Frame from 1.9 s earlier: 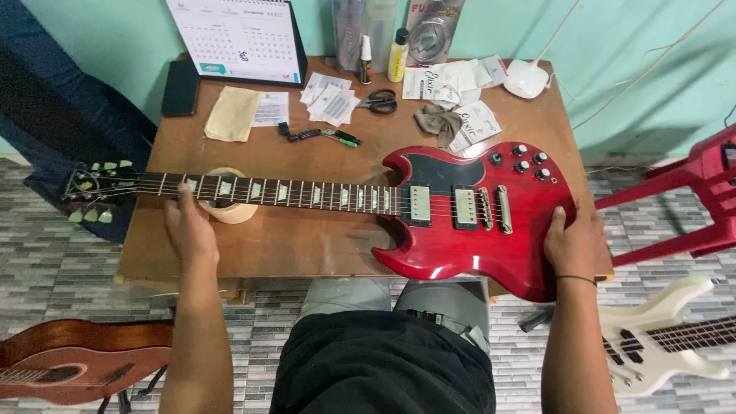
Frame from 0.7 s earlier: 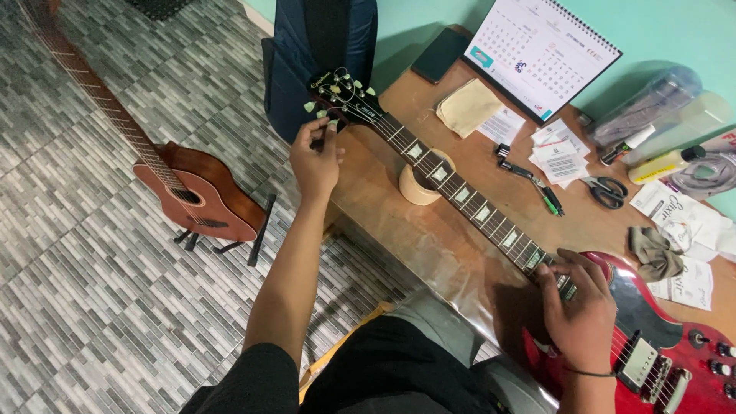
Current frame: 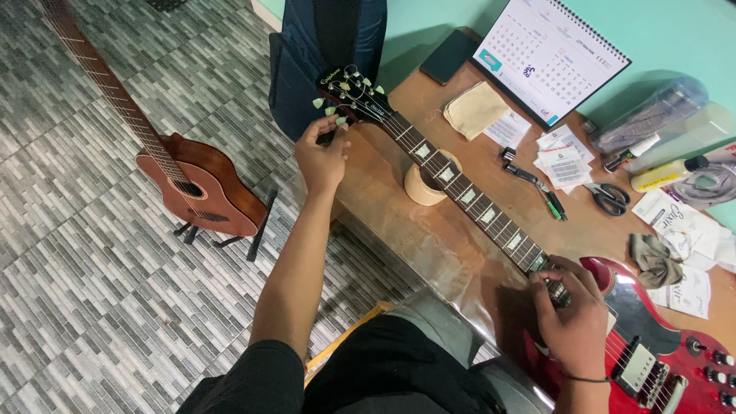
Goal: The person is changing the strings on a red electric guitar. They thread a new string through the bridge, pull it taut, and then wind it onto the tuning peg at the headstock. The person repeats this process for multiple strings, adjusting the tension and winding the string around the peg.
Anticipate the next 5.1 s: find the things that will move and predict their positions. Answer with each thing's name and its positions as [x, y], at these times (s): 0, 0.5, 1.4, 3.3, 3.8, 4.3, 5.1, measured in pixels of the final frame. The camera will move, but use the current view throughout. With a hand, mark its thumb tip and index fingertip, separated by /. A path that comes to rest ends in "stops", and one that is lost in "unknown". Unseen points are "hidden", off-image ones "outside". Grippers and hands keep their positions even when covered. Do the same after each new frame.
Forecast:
left hand: [344, 124]/[338, 116] [337, 113]/[344, 125] [338, 115]/[342, 133] [338, 118]/[342, 134] [343, 121]/[344, 127] [337, 115]/[349, 135] [337, 118]/[344, 130]

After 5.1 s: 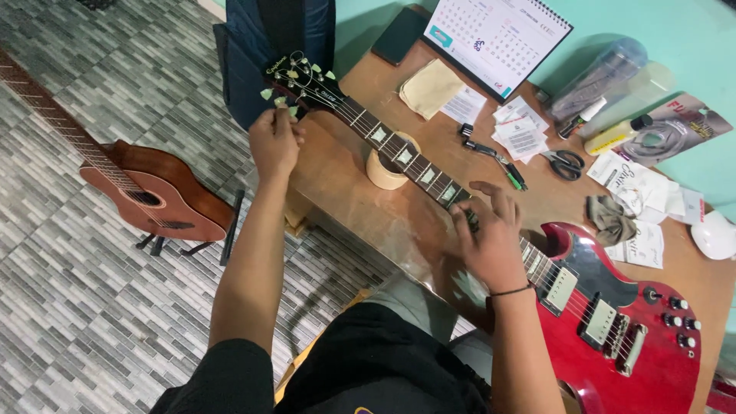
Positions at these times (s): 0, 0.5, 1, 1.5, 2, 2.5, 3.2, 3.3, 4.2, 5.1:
left hand: [286, 108]/[295, 120] [286, 112]/[295, 121] [286, 116]/[287, 119] [291, 114]/[286, 113] [292, 118]/[285, 115] [287, 110]/[285, 117] [297, 103]/[288, 87] [305, 99]/[301, 87] [300, 79]/[297, 88] [297, 79]/[295, 88]
right hand: [459, 207]/[462, 209] [453, 203]/[457, 207] [455, 206]/[457, 210] [455, 204]/[456, 208] [460, 207]/[460, 212] [458, 208]/[460, 213] [441, 207]/[451, 204] stops

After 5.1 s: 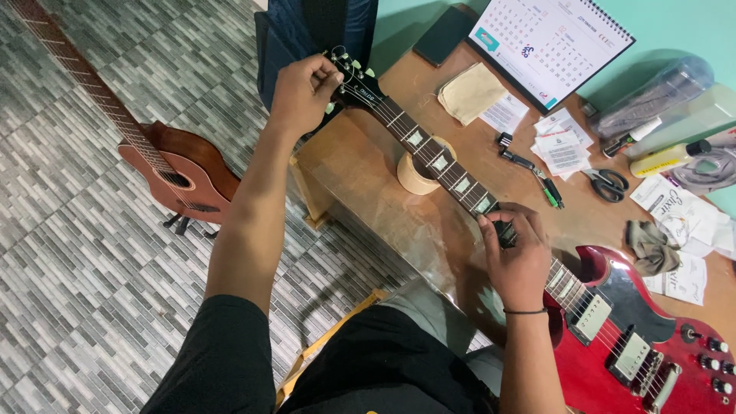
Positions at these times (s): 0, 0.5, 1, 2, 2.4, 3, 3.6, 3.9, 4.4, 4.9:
left hand: [342, 75]/[339, 83] [346, 78]/[344, 83] [355, 82]/[348, 88] [332, 88]/[339, 90] [339, 86]/[336, 96] [342, 84]/[338, 85] [336, 97]/[339, 87] [340, 93]/[342, 85] stops

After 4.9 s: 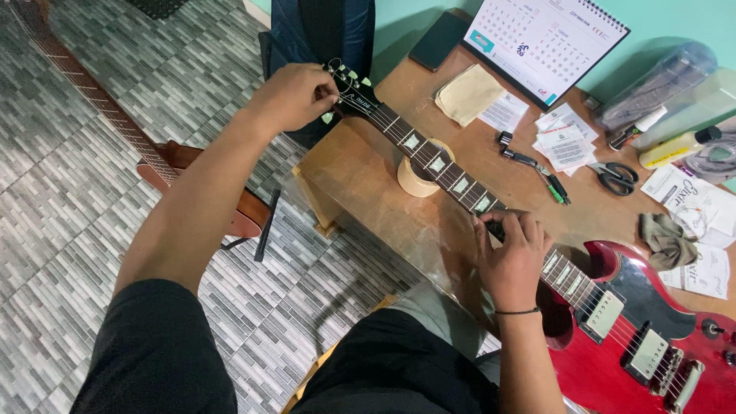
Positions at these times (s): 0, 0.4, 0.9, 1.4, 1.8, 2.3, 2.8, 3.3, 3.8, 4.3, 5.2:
thin metal guitar string: hidden hidden hidden hidden hidden hidden [485, 221] [443, 207] [439, 214] [463, 200] [535, 247]
left hand: [335, 100]/[334, 99] [338, 99]/[336, 99] [333, 109]/[331, 104] [328, 125]/[322, 120] [331, 121]/[327, 126] [331, 116]/[327, 128] [335, 120]/[326, 127] [324, 113]/[330, 126] [348, 107]/[345, 101] [333, 102]/[334, 105] [500, 211]/[511, 189]
right hand: [475, 223]/[484, 219] [476, 222]/[485, 219] [477, 225]/[483, 221] [479, 222]/[488, 224] [478, 220]/[488, 224] [479, 220]/[489, 224] [484, 218]/[492, 221] [444, 211]/[441, 212] [445, 218]/[442, 219] [466, 207]/[466, 202] [538, 248]/[535, 243]

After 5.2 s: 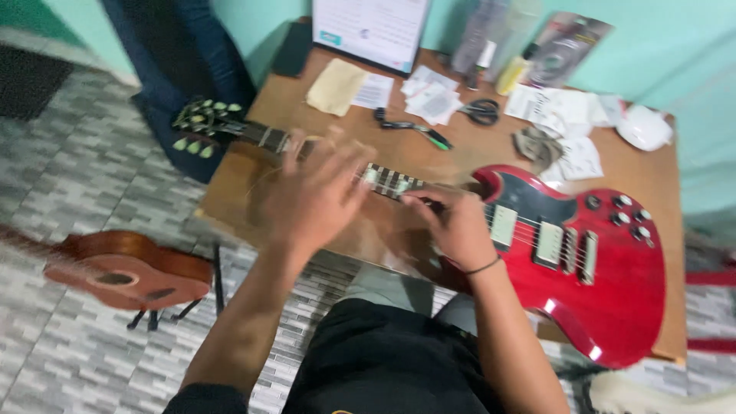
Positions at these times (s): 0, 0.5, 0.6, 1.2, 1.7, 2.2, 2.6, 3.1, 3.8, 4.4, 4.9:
thin metal guitar string: [405, 199] [494, 233] [511, 241] [564, 260] [638, 298] [630, 282] [618, 280] [658, 313] [646, 293] [609, 277] [615, 282]
left hand: [363, 180]/[362, 159] [473, 236]/[471, 232] [501, 239]/[495, 237] [560, 258]/[554, 258] [553, 258]/[542, 259] [582, 269]/[575, 266] [573, 270]/[568, 268] [589, 282]/[582, 279] [585, 276]/[583, 273] [591, 271]/[584, 262] [594, 277]/[596, 276]
right hand: [406, 199]/[404, 196] [515, 243]/[519, 234] [557, 259]/[563, 245] [608, 281]/[614, 277] outside [650, 297]/[657, 283] [627, 290]/[628, 289] [728, 367]/[721, 372] [675, 333]/[677, 314] [607, 277]/[607, 277] [619, 283]/[620, 285]

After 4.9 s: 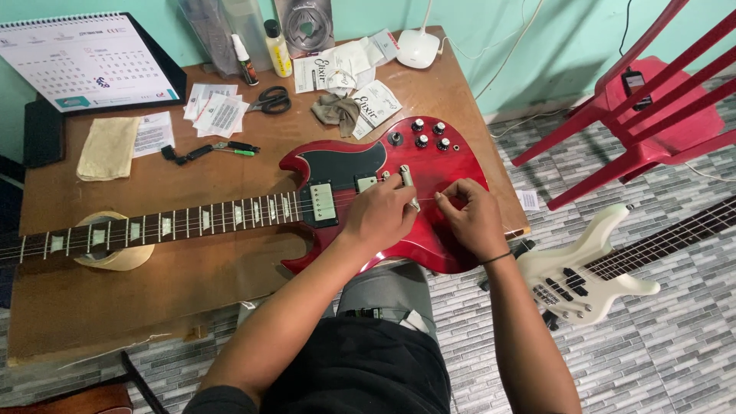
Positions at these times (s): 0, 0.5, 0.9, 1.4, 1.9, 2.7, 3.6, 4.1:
thin metal guitar string: [431, 199] [430, 202] [424, 199] [425, 200] [422, 190] [426, 198] [452, 208] [480, 228]
left hand: [410, 206]/[413, 203] [405, 206]/[411, 206] [409, 206]/[412, 204] [409, 212]/[410, 215] [410, 195]/[405, 196] [401, 208]/[403, 209] [412, 208]/[410, 206] [449, 218]/[452, 216]
right hand: [438, 198]/[441, 198] [437, 202]/[443, 210] [422, 200]/[428, 201] [425, 196]/[432, 199] [423, 188]/[428, 190] [429, 196]/[437, 197] [465, 213]/[471, 221] [489, 245]/[491, 247]

